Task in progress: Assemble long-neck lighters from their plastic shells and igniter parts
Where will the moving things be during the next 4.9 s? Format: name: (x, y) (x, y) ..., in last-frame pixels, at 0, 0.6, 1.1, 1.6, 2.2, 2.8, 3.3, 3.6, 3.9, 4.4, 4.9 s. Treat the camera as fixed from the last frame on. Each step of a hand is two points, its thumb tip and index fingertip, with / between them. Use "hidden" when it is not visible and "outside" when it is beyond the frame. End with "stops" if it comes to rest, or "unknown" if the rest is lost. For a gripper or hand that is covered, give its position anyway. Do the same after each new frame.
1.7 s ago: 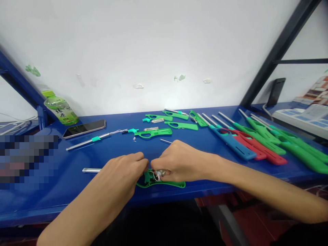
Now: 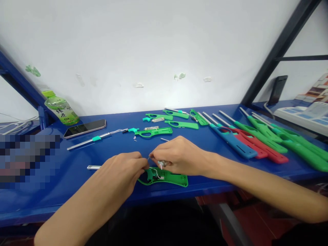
clear gas tank with white valve: (163, 164) (164, 163) (164, 162) (163, 163) (165, 161) (165, 166) (165, 167) (166, 170) stops
left hand: (137, 166)/(144, 175) (136, 164)/(140, 170) (134, 165)/(137, 174) (136, 165)/(139, 174) (137, 164)/(139, 172) (136, 164)/(139, 172) (136, 166)/(137, 176) (136, 166)/(139, 176) stops
right hand: (163, 158)/(161, 166) (165, 158)/(160, 166) (165, 158)/(160, 164) (163, 158)/(160, 164) (162, 160)/(162, 168) (164, 165)/(171, 170) (164, 165)/(171, 170) (165, 170)/(174, 172) (165, 170)/(172, 174) (169, 162)/(164, 174) (169, 166)/(167, 176)

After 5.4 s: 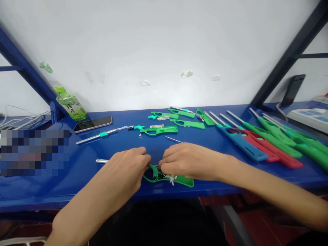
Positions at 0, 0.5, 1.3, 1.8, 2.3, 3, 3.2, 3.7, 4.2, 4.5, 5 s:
green lighter body with metal neck: (155, 174) (156, 176) (146, 167) (147, 168) stops
clear gas tank with white valve: (173, 178) (175, 167) (166, 137) (161, 151) (161, 153) (160, 154) (159, 155) (159, 156) (158, 157) (158, 158) (165, 157)
left hand: (140, 163)/(144, 174) (156, 162)/(160, 166) (148, 156)/(153, 156) (149, 158)/(153, 158) (149, 158)/(153, 159) (149, 157)/(153, 159) (149, 158)/(153, 159) (149, 158)/(153, 160) (150, 159)/(153, 162) (149, 159)/(153, 162) (151, 167)/(156, 156)
right hand: (168, 165)/(171, 178) (173, 160)/(170, 173) (161, 151)/(166, 146) (162, 156)/(158, 151) (162, 157)/(159, 152) (161, 158)/(158, 153) (160, 159)/(157, 153) (159, 159)/(157, 154) (159, 160)/(157, 155) (158, 160)/(157, 155) (162, 162)/(159, 159)

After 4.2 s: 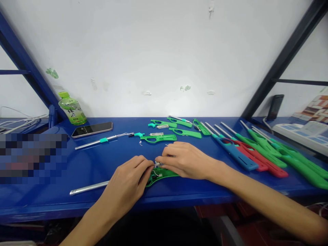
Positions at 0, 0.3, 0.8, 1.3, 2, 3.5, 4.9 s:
clear gas tank with white valve: (159, 165) (160, 165) (166, 165) (169, 167) (168, 168) stops
left hand: (151, 166)/(154, 169) (151, 166)/(154, 169) (153, 173)/(157, 164) (157, 178)/(158, 171) (157, 178)/(159, 171) (157, 179)/(156, 174) (157, 180)/(155, 179)
right hand: (161, 167)/(158, 162) (160, 167)/(158, 162) (163, 169)/(159, 166) (166, 176)/(160, 172) (166, 174)/(161, 172) (166, 173)/(160, 172) (163, 174)/(166, 171)

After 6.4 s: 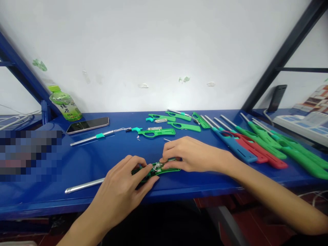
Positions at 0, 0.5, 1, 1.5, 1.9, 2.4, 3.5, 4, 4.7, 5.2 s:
left hand: (155, 174)/(155, 169) (155, 174)/(154, 168) (154, 174)/(151, 171) (154, 173)/(152, 170) (154, 174)/(153, 170) (154, 174)/(152, 170) (155, 174)/(154, 170) (153, 174)/(153, 171) (148, 174)/(150, 160) (139, 174)/(143, 171)
right hand: (164, 170)/(163, 168) (164, 169)/(160, 166) (163, 170)/(157, 168) (163, 169)/(156, 168) (162, 169)/(156, 168) (162, 168)/(156, 168) (162, 169)/(155, 168) (163, 169)/(156, 166) (160, 171)/(156, 163) (159, 188)/(149, 171)

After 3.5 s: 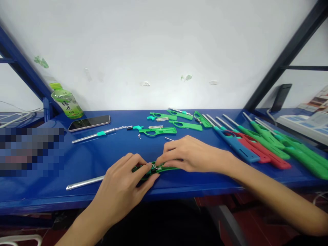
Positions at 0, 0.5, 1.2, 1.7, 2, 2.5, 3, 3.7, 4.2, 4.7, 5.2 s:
left hand: (156, 172)/(156, 168) (154, 172)/(154, 169) (150, 172)/(152, 158) (140, 172)/(144, 169) (140, 173)/(147, 166) (140, 172)/(148, 164) (141, 172)/(148, 166) (142, 172)/(149, 166) (142, 173)/(149, 165) (142, 170)/(150, 164) (141, 166)/(149, 155)
right hand: (163, 167)/(156, 166) (164, 168)/(157, 164) (162, 169)/(158, 161) (160, 186)/(150, 169) (161, 182)/(151, 171) (160, 180)/(151, 170) (160, 180)/(150, 169) (160, 177)/(150, 169) (159, 175)/(149, 170) (165, 141)/(155, 137) (168, 138)/(166, 139)

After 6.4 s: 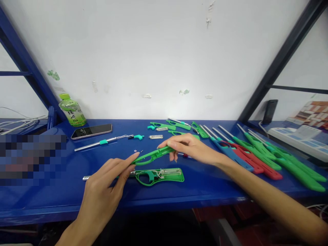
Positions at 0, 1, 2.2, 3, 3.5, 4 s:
green slotted shell half: (155, 154) (162, 148) stops
green plain shell half: (191, 136) (183, 135) (182, 141) (155, 174) stops
left hand: (133, 166)/(139, 152) (125, 166)/(133, 161) (126, 165)/(134, 162) (132, 176)/(139, 167) (134, 176)/(141, 170) (133, 176)/(141, 175)
right hand: (166, 144)/(158, 149) (183, 137)/(181, 130) (187, 146)/(171, 136) (168, 182)/(160, 173) (164, 183)/(156, 173) (176, 176)/(166, 174)

